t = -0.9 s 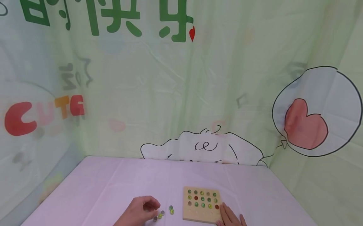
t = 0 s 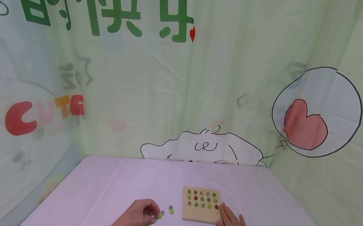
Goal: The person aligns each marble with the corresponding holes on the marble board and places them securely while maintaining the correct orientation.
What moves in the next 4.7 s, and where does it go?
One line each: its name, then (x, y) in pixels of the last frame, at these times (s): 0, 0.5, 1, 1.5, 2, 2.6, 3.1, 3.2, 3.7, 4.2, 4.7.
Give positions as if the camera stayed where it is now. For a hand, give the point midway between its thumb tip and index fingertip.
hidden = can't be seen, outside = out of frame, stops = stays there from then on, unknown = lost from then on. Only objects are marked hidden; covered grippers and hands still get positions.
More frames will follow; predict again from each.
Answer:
dark brown marble: (156, 217) (157, 216) (161, 208) (170, 204) (183, 203) (195, 205) (204, 208) (206, 208) (212, 209) (218, 212) (219, 214)
left hand: (165, 216) (166, 215) (169, 207) (179, 203) (192, 202) (204, 205) (214, 207) (215, 207) (221, 209) (226, 211) (227, 212)

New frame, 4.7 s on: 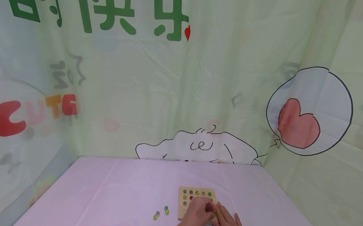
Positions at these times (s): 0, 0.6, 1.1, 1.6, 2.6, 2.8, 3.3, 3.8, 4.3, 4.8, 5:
left hand: (223, 211) (223, 210) (221, 209) (217, 206) (202, 198) (197, 197) (189, 193) (181, 196) (177, 202) (176, 205) (177, 206)

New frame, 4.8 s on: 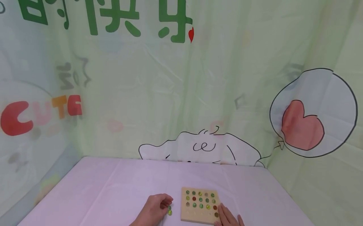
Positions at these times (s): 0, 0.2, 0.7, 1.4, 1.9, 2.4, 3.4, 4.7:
green marble: (170, 208) (169, 208) (170, 208) (173, 203) (179, 201) (189, 203) (208, 209) (209, 214)
left hand: (179, 205) (180, 206) (180, 206) (182, 202) (188, 200) (198, 201) (217, 208) (219, 211)

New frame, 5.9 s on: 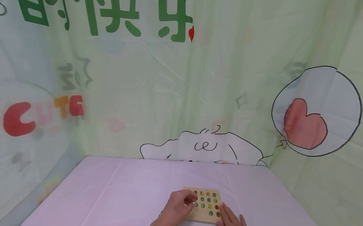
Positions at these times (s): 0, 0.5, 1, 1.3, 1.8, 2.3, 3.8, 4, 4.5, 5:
yellow-green marble: (172, 213) (172, 213) (172, 213) (172, 213) (172, 213) (173, 211) (184, 205) (189, 205) (198, 207) (203, 210)
left hand: (204, 202) (198, 200) (189, 197) (185, 199) (183, 208) (182, 210) (194, 203) (198, 204) (207, 206) (211, 208)

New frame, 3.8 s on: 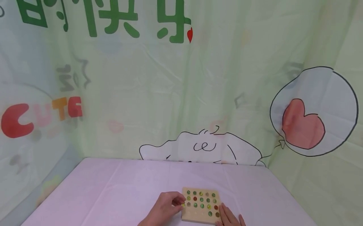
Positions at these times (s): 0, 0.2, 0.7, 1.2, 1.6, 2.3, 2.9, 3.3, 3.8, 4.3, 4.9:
yellow-green marble: (184, 205) (188, 205) (197, 207) (202, 210) stops
left hand: (193, 204) (198, 204) (206, 206) (210, 208) (212, 210) (212, 211) (207, 205) (199, 203) (187, 198) (176, 200) (173, 209)

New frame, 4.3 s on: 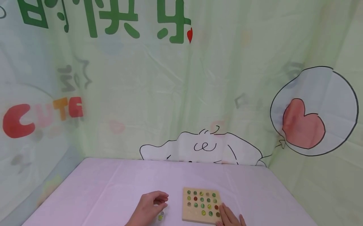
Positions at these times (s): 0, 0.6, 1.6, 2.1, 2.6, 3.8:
gray-green marble: (162, 213) (162, 212) (168, 208) (171, 206) (180, 204) (196, 208)
left hand: (177, 200) (174, 209) (178, 208) (182, 204) (189, 202) (206, 206)

